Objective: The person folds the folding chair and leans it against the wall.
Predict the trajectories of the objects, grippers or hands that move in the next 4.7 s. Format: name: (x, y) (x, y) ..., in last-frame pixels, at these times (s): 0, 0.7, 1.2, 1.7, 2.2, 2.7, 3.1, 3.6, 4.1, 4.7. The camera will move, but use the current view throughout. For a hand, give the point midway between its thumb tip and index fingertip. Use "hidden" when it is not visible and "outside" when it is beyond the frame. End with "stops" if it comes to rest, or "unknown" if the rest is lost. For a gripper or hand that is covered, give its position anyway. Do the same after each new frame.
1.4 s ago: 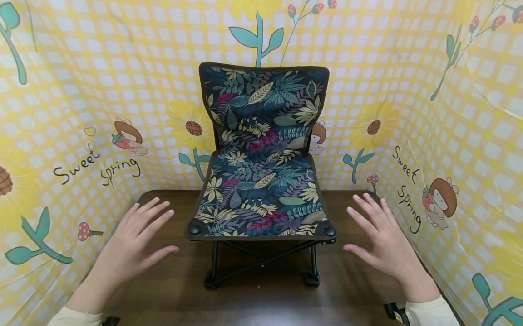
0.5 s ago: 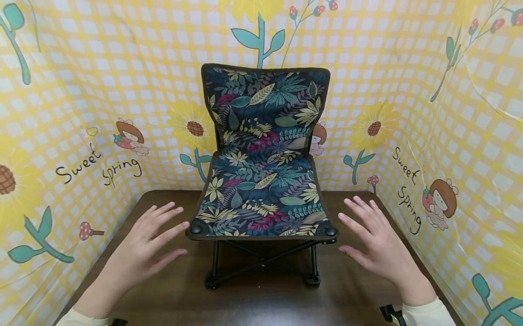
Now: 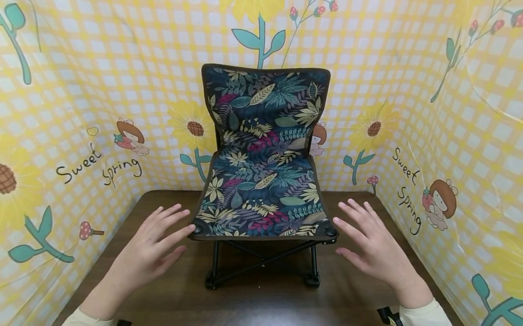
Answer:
left hand: (183, 236) (188, 239) (193, 242) (195, 244) (198, 244) (199, 244) (198, 243) (199, 241) (202, 240) (203, 239)
right hand: (325, 233) (320, 236) (316, 239) (312, 241) (308, 241) stops

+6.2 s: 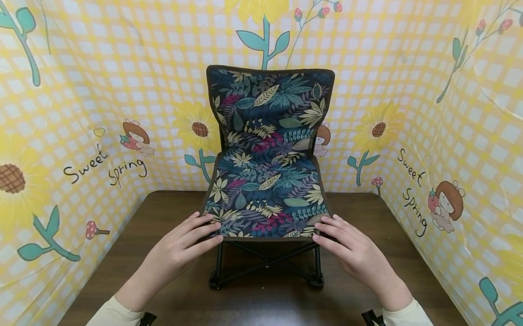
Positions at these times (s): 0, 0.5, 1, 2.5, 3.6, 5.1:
left hand: (208, 238) (208, 236) (209, 235) (212, 232) (213, 230) (215, 227)
right hand: (311, 239) (310, 236) (309, 235) (309, 231) (308, 228) (307, 225)

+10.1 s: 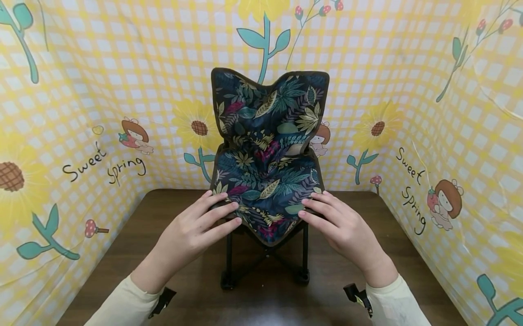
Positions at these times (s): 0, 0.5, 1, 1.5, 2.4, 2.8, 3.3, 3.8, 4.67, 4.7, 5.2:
right hand: (298, 215) (298, 213) (296, 212) (296, 210) (293, 208) (293, 207) (293, 206) (291, 205) stops

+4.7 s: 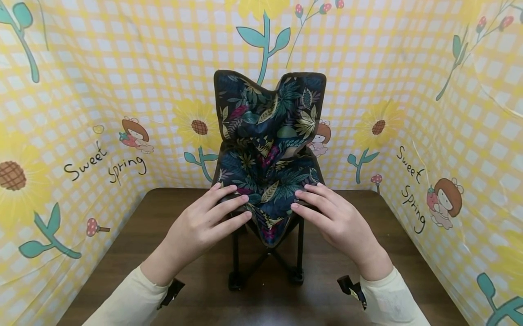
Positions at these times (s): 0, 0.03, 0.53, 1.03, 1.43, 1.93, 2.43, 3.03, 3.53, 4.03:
left hand: (234, 212) (234, 212) (235, 210) (235, 210) (236, 209) (237, 207) (237, 207) (239, 205) (241, 204) (244, 203)
right hand: (291, 206) (291, 206) (290, 205) (289, 204) (289, 203) (288, 201) (287, 200) stops

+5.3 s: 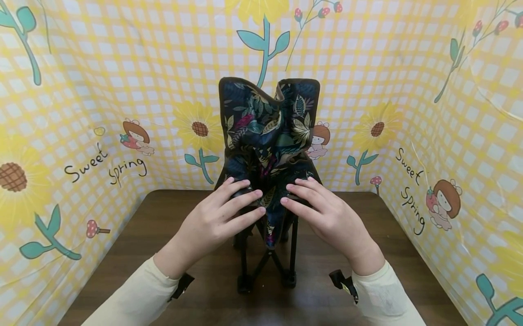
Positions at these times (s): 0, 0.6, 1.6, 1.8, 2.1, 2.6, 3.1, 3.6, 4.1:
right hand: (282, 201) (280, 200) (276, 199) (276, 198) (274, 198) stops

